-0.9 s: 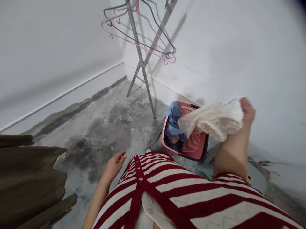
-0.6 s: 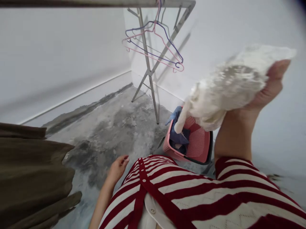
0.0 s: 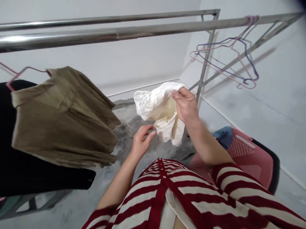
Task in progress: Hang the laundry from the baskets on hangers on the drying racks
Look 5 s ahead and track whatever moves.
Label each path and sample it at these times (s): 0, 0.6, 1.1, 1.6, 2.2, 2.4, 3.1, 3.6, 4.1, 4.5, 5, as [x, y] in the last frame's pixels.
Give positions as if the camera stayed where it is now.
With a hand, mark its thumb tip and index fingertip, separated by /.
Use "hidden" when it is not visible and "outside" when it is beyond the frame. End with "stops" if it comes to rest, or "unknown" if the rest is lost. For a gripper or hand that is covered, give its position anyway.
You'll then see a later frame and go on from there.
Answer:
white lace top: [162, 109] [144, 123] [154, 122] [150, 129] [161, 137] [165, 137] [157, 134] [148, 151] [149, 156] [147, 149] [150, 132]
light pink hanger: [227, 59] [227, 59] [227, 59] [227, 59] [227, 59] [227, 59] [227, 59] [225, 52] [220, 54] [200, 122] [175, 140]
left hand: [153, 131]/[153, 127] [137, 106]/[139, 110] [144, 107]/[145, 110] [148, 105]/[151, 101] [147, 126]/[147, 124] [141, 128]/[141, 128] [139, 126]/[138, 124] [137, 137]/[135, 133] [139, 144]/[136, 143] [134, 130]/[132, 129] [146, 124]/[146, 122]
right hand: [172, 90]/[169, 96] [151, 106]/[150, 110] [161, 107]/[159, 111] [173, 110]/[170, 108] [160, 121]/[158, 120] [165, 122]/[164, 122] [186, 131]/[184, 131] [241, 75]/[247, 65] [226, 69]/[221, 74] [202, 114]/[200, 112] [174, 138]/[170, 135]

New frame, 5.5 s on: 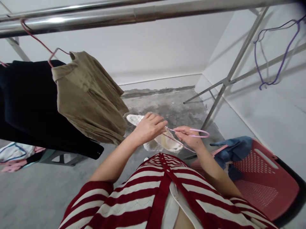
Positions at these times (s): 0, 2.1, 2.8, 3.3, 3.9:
white lace top: [160, 140] [154, 133] [155, 133] [161, 129] [159, 137]
light pink hanger: [178, 136] [147, 119] [152, 119] [141, 123] [147, 126]
left hand: [164, 130]/[164, 126] [139, 120]/[140, 118] [143, 122]/[144, 117] [137, 127]/[138, 126] [141, 128]/[144, 127]

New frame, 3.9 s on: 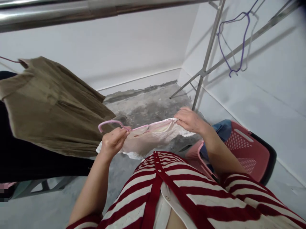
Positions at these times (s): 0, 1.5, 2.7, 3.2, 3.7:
white lace top: [148, 139] [112, 113] [116, 106] stops
light pink hanger: [134, 130] [77, 65] hidden hidden hidden
blue checked shirt: [220, 132] [220, 132] [220, 132] [221, 137] [228, 133]
left hand: [127, 134]/[130, 132] [118, 151]/[121, 149] [158, 144]/[159, 144] [169, 142]/[168, 142] [167, 140]/[166, 140]
right hand: [176, 121]/[174, 121] [105, 109]/[113, 104] [217, 130]/[215, 129] [211, 143]/[211, 143] [227, 137]/[229, 143]

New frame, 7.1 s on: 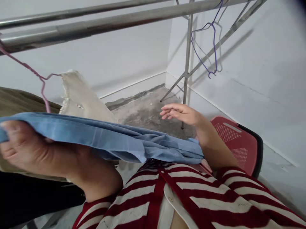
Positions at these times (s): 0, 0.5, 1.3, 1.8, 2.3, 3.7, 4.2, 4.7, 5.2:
blue checked shirt: hidden [107, 135] [141, 134] [158, 126] [160, 125] [155, 144] [148, 130] [157, 128] [168, 134]
purple hanger: [206, 46] [206, 46] [206, 46] [206, 46] [206, 46] [205, 37] [187, 119] [171, 126] [187, 125]
right hand: [168, 113]/[160, 110] [158, 150]/[153, 143] [155, 128]/[154, 118] [165, 106]/[163, 104] [178, 111]/[177, 109] [209, 68]/[203, 72] [195, 117]/[192, 116] [170, 125]/[168, 125] [186, 125]/[185, 124]

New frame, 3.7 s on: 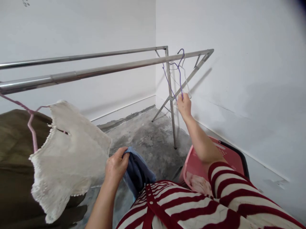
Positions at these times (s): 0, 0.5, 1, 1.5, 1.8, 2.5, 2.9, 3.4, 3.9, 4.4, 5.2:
blue checked shirt: [138, 172] [132, 156] [141, 153] [147, 160] [145, 158] [117, 163] [130, 157] [135, 154] [143, 152] [145, 160] [148, 149]
purple hanger: [175, 76] [167, 142] [153, 150] [163, 150] [164, 138] [146, 135] [130, 138] [123, 133] [125, 136] [147, 139] [167, 126]
left hand: [126, 152]/[128, 149] [118, 134]/[120, 131] [138, 148]/[138, 147] [139, 148]/[138, 143] [138, 140]/[138, 139] [100, 150]/[104, 146] [96, 153]/[96, 154] [96, 156]/[97, 152] [95, 157]/[99, 155] [119, 151]/[121, 149] [103, 148]/[105, 151]
right hand: [180, 97]/[178, 100] [174, 139]/[172, 139] [153, 149]/[152, 149] [165, 148]/[165, 147] [185, 133]/[181, 132] [148, 159]/[147, 155] [163, 126]/[163, 125] [168, 141]/[167, 132] [185, 130]/[183, 126] [167, 139]/[162, 139] [185, 131]/[184, 129]

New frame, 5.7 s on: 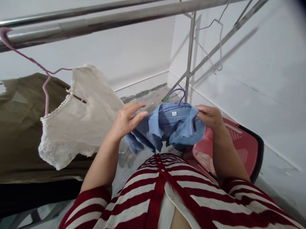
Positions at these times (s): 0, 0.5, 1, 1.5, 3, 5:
blue checked shirt: [167, 128] [170, 129] [156, 127] [160, 128] [139, 106] [134, 88]
purple hanger: [177, 107] [175, 111] [160, 105] [152, 105] [112, 47] hidden
left hand: [146, 114]/[146, 108] [162, 114]/[161, 110] [150, 110]/[149, 108] [141, 113]/[143, 110] [123, 154]/[127, 154] [169, 147]/[169, 147]
right hand: [195, 112]/[190, 111] [194, 116]/[189, 116] [192, 118]/[192, 106] [204, 114]/[201, 111] [118, 76]/[119, 71] unknown

